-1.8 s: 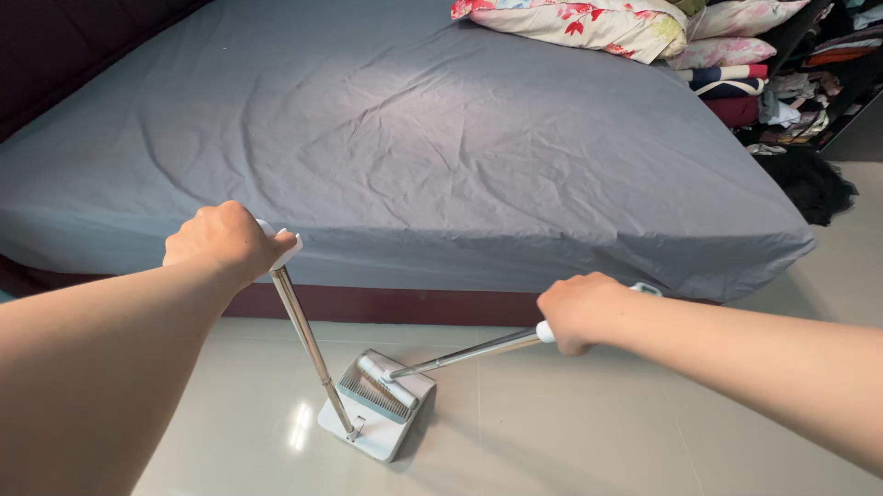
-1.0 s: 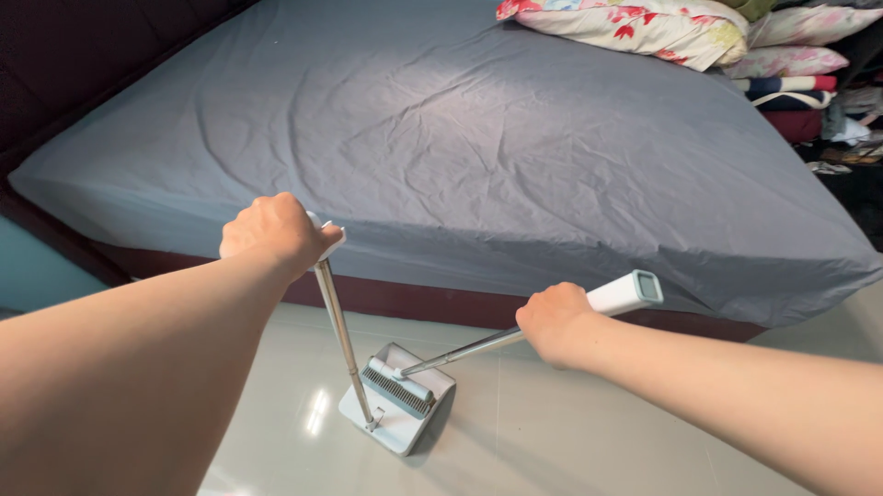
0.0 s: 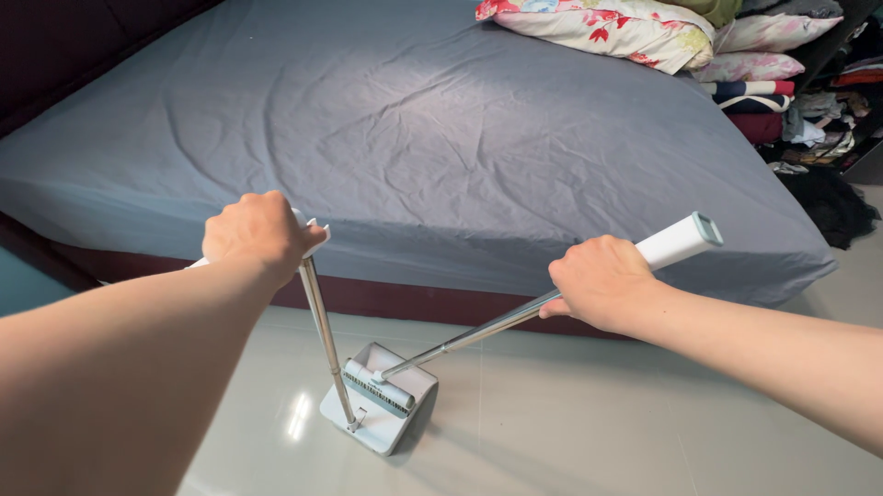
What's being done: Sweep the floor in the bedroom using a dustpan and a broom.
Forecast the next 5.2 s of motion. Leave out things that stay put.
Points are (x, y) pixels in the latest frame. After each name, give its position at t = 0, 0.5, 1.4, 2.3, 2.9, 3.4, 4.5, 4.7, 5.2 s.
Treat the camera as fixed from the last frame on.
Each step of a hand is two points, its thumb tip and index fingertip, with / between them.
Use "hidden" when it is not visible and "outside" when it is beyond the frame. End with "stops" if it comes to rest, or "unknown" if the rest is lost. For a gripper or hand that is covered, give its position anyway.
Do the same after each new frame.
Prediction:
white long-handled dustpan: (374, 405) (329, 405) (326, 405) (338, 403) (331, 401) (329, 402) (318, 399) stops
broom with steel pole and white grip: (519, 316) (491, 301) (481, 310) (520, 314) (506, 316) (500, 340) (482, 351) stops
left hand: (326, 234)/(284, 238) (239, 222)/(180, 232) (257, 264)/(209, 271) (295, 259)/(249, 266) (293, 263)/(253, 266) (292, 261)/(248, 266) (264, 250)/(208, 261) stops
right hand: (546, 320)/(589, 292) (511, 306)/(556, 276) (502, 312)/(543, 285) (547, 315)/(581, 301) (530, 313)/(559, 306) (547, 344)/(540, 344) (539, 361)/(532, 358) stops

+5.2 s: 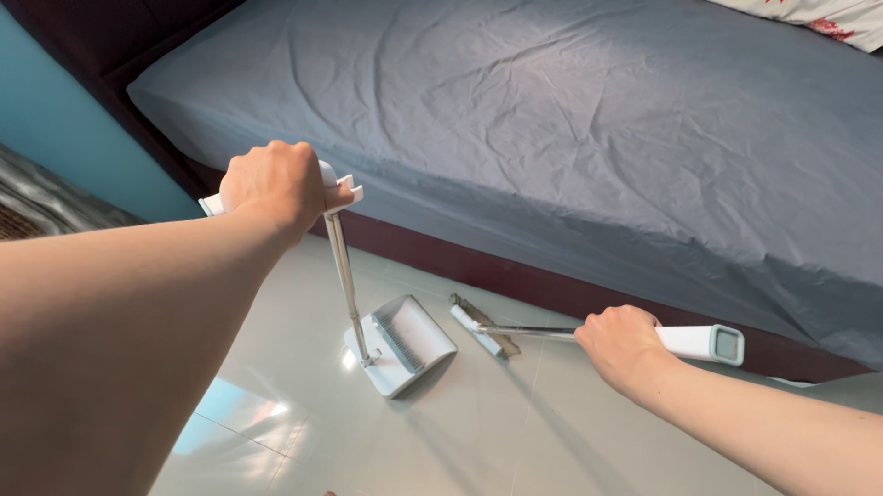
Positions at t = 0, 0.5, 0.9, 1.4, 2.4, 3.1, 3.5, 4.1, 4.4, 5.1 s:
white long-handled dustpan: (397, 347) (404, 351) (440, 349) (465, 407) (481, 474) outside outside outside outside outside
broom with steel pole and white grip: (563, 335) (570, 332) (591, 297) (606, 319) (592, 309) (629, 305) (655, 348) (663, 331) (672, 320) (692, 367)
left hand: (358, 195)/(310, 198) (359, 218)/(309, 216) (406, 255)/(362, 253) (462, 310)/(421, 313) (444, 319)/(396, 341) (489, 357)/(430, 374) (518, 373)/(472, 386) (523, 338)/(476, 348) (529, 355)/(477, 373) (462, 407)/(411, 440)
right hand: (629, 356)/(620, 351) (633, 354)/(623, 346) (640, 309)/(634, 302) (680, 333)/(696, 323) (673, 300)/(655, 301) (711, 298)/(683, 295) (740, 324)/(707, 316) (778, 294)/(743, 295) (768, 292)/(736, 286) (807, 319)/(777, 314)

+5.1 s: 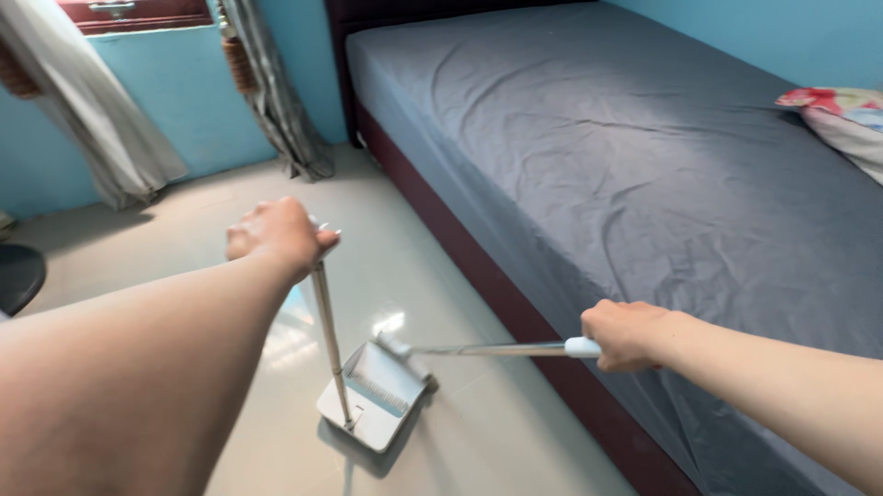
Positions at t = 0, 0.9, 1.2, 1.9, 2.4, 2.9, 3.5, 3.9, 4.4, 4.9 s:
white long-handled dustpan: (370, 395) (359, 387) (368, 383) (366, 399) (366, 412) (375, 411) (363, 456) outside outside outside
broom with steel pole and white grip: (513, 350) (458, 294) (449, 323) (496, 354) (476, 363) (465, 358) (479, 337) (467, 305) (433, 301) (391, 338)
left hand: (335, 240)/(300, 239) (325, 255)/(306, 257) (329, 254)/(304, 258) (335, 245)/(309, 248) (346, 253)/(318, 261) (348, 259)/(318, 269) (257, 316)/(217, 338) (197, 372)/(146, 418) (89, 440)/outside outside
right hand: (615, 360)/(603, 353) (532, 298)/(521, 297) (511, 325)/(505, 327) (587, 378)/(575, 365) (562, 387)/(553, 380) (552, 371)/(541, 368) (553, 326)/(543, 322) (519, 284)/(513, 280) (488, 273)/(487, 276) (440, 312)/(438, 307)

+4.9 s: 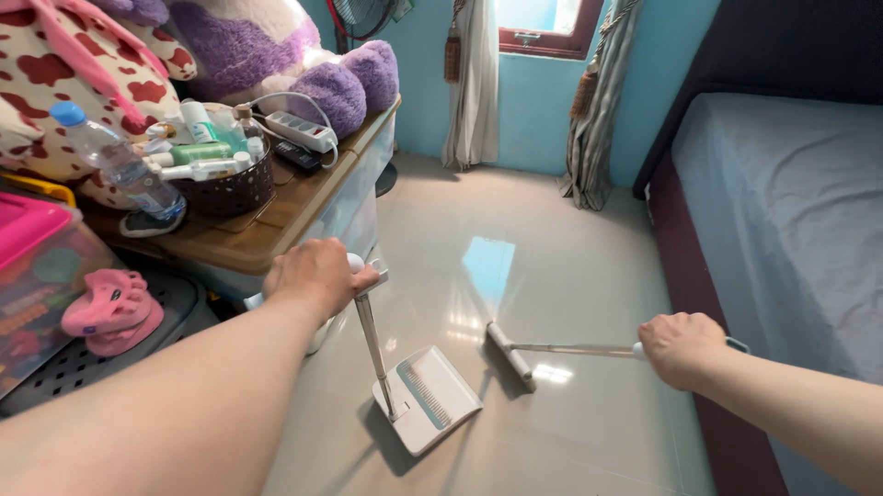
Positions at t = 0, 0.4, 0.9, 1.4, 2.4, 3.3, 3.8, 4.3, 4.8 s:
white long-handled dustpan: (424, 401) (414, 396) (407, 393) (410, 380) (437, 363) (333, 371) (319, 374) stops
broom with steel pole and white grip: (604, 350) (547, 357) (564, 349) (548, 313) (547, 298) (473, 218) (405, 278) (402, 282) (419, 289)
left hand: (377, 276)/(340, 270) (396, 249)/(372, 250) (399, 244)/(377, 247) (393, 252)/(367, 248) (394, 254)/(354, 248) (279, 252)/(252, 258) (258, 251)/(250, 258) (251, 251)/(247, 259) (261, 254)/(244, 261)
right hand: (667, 359)/(666, 354) (645, 362)/(642, 360) (655, 375)/(661, 362) (618, 312)/(613, 308) (589, 289)/(586, 287) (513, 215)/(516, 216) (448, 275)/(448, 275) (441, 273)/(432, 268) (462, 278)/(454, 277)

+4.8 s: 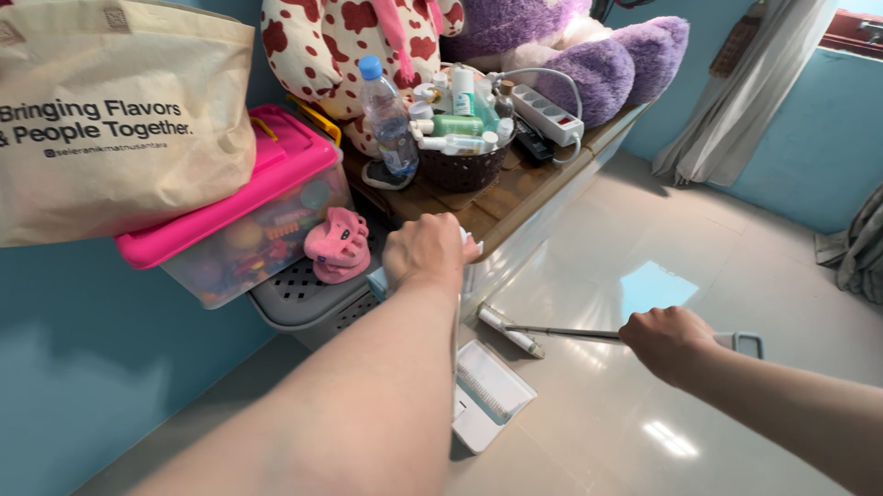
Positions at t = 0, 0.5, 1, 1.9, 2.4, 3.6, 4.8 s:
white long-handled dustpan: (487, 395) (487, 402) (493, 405) (482, 397) (488, 405) (494, 414) (505, 415)
broom with steel pole and white grip: (599, 335) (619, 355) (657, 373) (610, 355) (638, 369) (673, 367) (722, 374)
left hand: (471, 247)/(451, 247) (466, 249)/(439, 246) (465, 250)/(435, 247) (465, 249)/(438, 243) (467, 254)/(434, 250) (468, 263)/(431, 263) (477, 271)/(440, 265)
right hand: (661, 350)/(650, 344) (670, 369)/(675, 370) (716, 399)/(712, 384) (690, 377)/(676, 369) (740, 389)/(725, 383) (812, 349)/(821, 343) outside

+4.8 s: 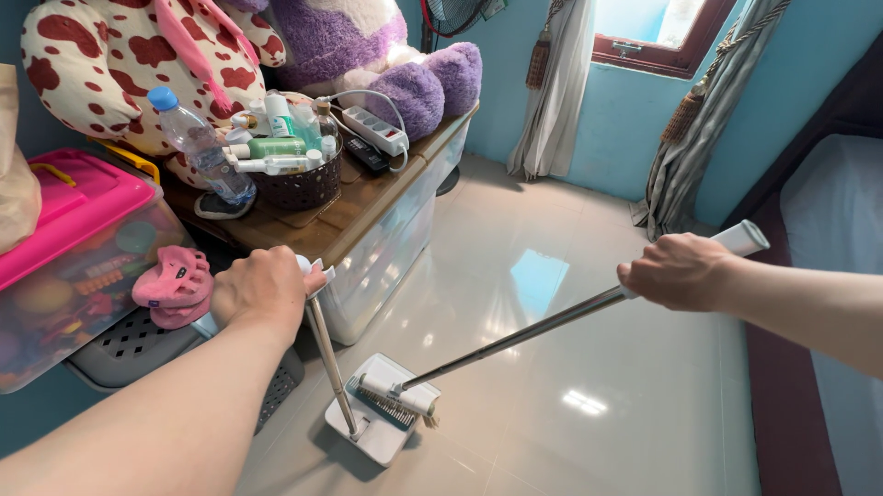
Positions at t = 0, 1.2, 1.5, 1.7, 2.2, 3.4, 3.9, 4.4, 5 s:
broom with steel pole and white grip: (552, 322) (530, 346) (524, 360) (537, 354) (561, 346) (635, 354) (605, 335) (524, 343) (513, 329)
right hand: (644, 280)/(655, 271) (588, 348)/(583, 343) (595, 347)/(593, 346) (616, 349)/(619, 346) (659, 346)/(654, 334) (818, 365)/(794, 349) (687, 355)/(691, 339) (584, 334)/(580, 321) (594, 285)/(605, 290)

